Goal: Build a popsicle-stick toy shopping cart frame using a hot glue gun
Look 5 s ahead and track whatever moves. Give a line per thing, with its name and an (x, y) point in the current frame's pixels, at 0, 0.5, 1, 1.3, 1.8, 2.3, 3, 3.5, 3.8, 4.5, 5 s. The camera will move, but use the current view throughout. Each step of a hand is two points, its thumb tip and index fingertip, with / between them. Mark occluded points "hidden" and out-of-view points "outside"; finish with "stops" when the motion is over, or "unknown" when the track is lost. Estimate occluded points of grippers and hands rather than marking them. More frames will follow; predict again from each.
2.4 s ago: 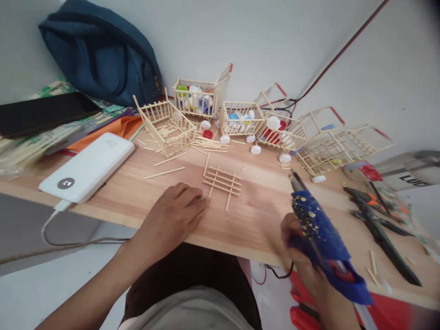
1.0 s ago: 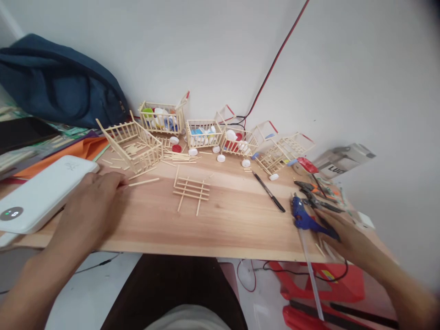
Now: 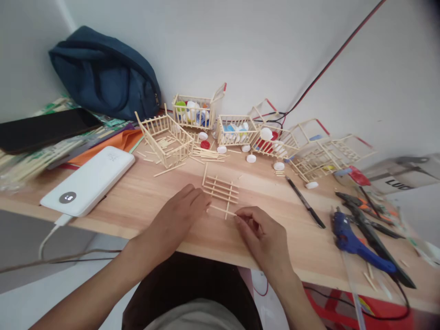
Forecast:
thin wooden stick: (222, 211) (221, 203) stops
left hand: (203, 206)/(208, 212) (203, 198)/(208, 203) (201, 199)/(209, 203) (201, 197)/(208, 199) (203, 196)/(207, 198) (189, 195)/(198, 193) (192, 200)/(202, 200) (193, 201)/(203, 199) (193, 201)/(203, 199) (193, 201)/(203, 202) (190, 200)/(202, 196)
right hand: (239, 217)/(237, 217) (240, 211)/(237, 212) (240, 210)/(236, 211) (239, 211)/(237, 212) (243, 211)/(241, 211) (248, 210)/(247, 204) (241, 211)/(241, 209) (237, 225)/(231, 213) (234, 224)/(227, 213) (233, 225)/(225, 214) (235, 226)/(229, 215)

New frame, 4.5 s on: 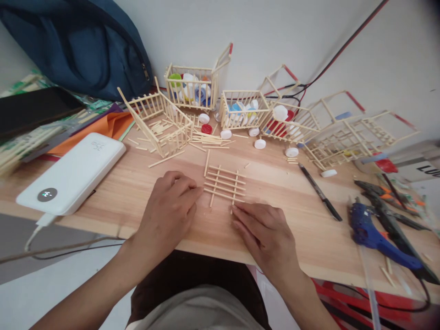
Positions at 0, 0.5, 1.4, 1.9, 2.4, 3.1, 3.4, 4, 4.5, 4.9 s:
left hand: (192, 195)/(204, 195) (189, 194)/(203, 190) (210, 205)/(217, 198) (210, 205)/(217, 195) (207, 204)/(217, 196) (184, 192)/(200, 181) (192, 195)/(207, 183) (193, 196)/(207, 184) (195, 196)/(210, 187) (218, 214)/(225, 192)
right hand: (239, 221)/(230, 209) (241, 222)/(234, 211) (249, 217)/(243, 205) (245, 216)/(240, 202) (240, 219)/(238, 198) (221, 224)/(222, 193) (222, 223)/(221, 192) (220, 222)/(219, 192) (251, 230)/(259, 196) (238, 227)/(246, 191)

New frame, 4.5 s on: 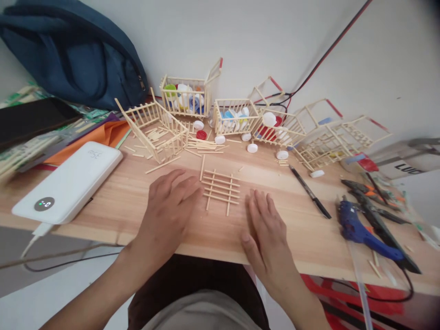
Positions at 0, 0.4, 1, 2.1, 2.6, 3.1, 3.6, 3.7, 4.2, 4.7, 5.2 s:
thin wooden stick: (202, 168) (202, 168) (202, 168) (178, 180) (222, 219) (218, 206) (214, 157) (208, 151) hidden hidden hidden
thin wooden stick: (162, 165) (162, 165) (162, 165) (162, 165) (162, 165) (162, 165) (164, 167) (167, 169) (215, 216) (215, 208) (222, 210)
left hand: (192, 200)/(206, 191) (214, 216)/(220, 195) (203, 207)/(212, 186) (161, 181)/(168, 185) (213, 218)/(216, 225) (185, 201)/(190, 202) (147, 173)/(153, 175) (144, 174)/(151, 178) (199, 211)/(200, 218) (199, 205)/(201, 207) (200, 204)/(203, 211)
right hand: (247, 231)/(252, 197) (234, 228)/(240, 194) (229, 226)/(231, 191) (256, 209)/(254, 186) (237, 222)/(232, 223) (239, 209)/(236, 211) (230, 160)/(228, 163) (224, 155)/(220, 153) (236, 215)/(233, 215) (234, 209)/(232, 209) (247, 213)/(244, 210)

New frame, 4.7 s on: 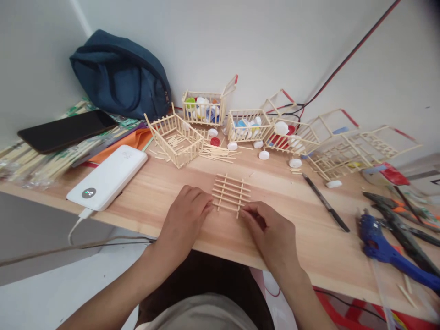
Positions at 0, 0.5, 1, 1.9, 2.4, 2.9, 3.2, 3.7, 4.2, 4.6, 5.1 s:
unfinished wooden stick basket: (175, 138) (175, 138) (174, 137) (167, 126) (160, 122) (173, 131) stops
thin wooden stick: (227, 207) (234, 209) (174, 154) (174, 154) (174, 154) hidden hidden hidden hidden hidden hidden
thin wooden stick: hidden hidden hidden hidden hidden (228, 199) (228, 209) stops
left hand: (212, 204)/(214, 206) (213, 203)/(215, 210) (179, 169)/(183, 171) (155, 148)/(158, 148) (147, 143)/(150, 143) (163, 153)/(168, 149) (180, 172)/(184, 170) (207, 202)/(209, 204) (211, 201)/(212, 205) (210, 200)/(212, 203) (195, 207)/(210, 199)
right hand: (244, 211)/(243, 211) (257, 216)/(254, 214) (267, 179)/(258, 170) (226, 152)/(226, 150) (209, 145)/(206, 150) (248, 201)/(246, 206) (242, 211)/(241, 216) (273, 209)/(268, 209) (253, 216)/(251, 218) (253, 216)/(251, 218) (259, 226)/(256, 210)

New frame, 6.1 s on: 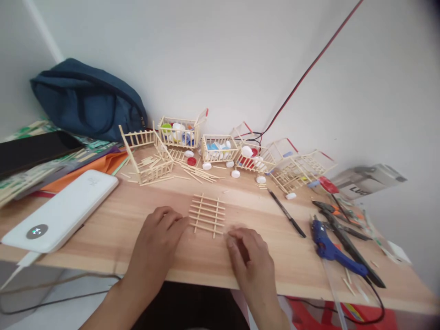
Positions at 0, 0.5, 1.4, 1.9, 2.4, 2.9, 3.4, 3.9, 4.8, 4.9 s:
thin wooden stick: (206, 229) (206, 229) (210, 195) (209, 198) (209, 198) (209, 198) (210, 199) (210, 192) (210, 177) (210, 178)
left hand: (184, 227)/(191, 224) (178, 226)/(185, 222) (191, 190)/(194, 199) stops
right hand: (231, 240)/(229, 236) (230, 243)/(232, 230) (229, 202)/(227, 204) (227, 200)/(223, 201) (231, 199)/(225, 199) (228, 200)/(225, 200) (226, 199)/(226, 202) (227, 195)/(229, 203) (224, 181)/(224, 184) (225, 183)/(224, 185)

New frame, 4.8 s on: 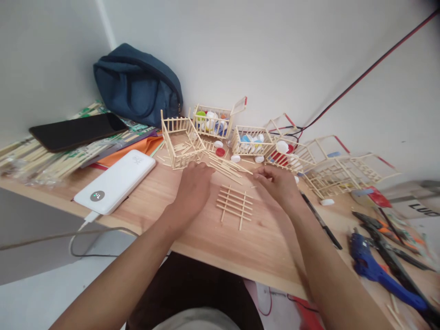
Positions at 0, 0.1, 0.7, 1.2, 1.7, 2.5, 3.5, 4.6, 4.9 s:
unfinished wooden stick basket: (183, 141) (183, 141) (181, 142) (175, 124) (182, 137) (185, 144) stops
thin wooden stick: hidden hidden (188, 170) (188, 170) (187, 174) (234, 183) (236, 189) (232, 177) (229, 175)
left hand: (207, 178)/(216, 178) (206, 177)/(214, 178) (168, 162)/(173, 161) (154, 133)/(162, 135) (165, 145)/(171, 147) (211, 178)/(218, 176) (221, 183)/(225, 187) (209, 177)/(218, 178) (205, 179)/(216, 179)
right hand: (255, 174)/(254, 177) (256, 176)/(254, 179) (250, 172)/(246, 171) (227, 173)/(219, 169) (201, 170)/(198, 174) (251, 189)/(251, 193) (250, 191)/(249, 194) (248, 182)/(249, 184) (245, 180)/(245, 183)

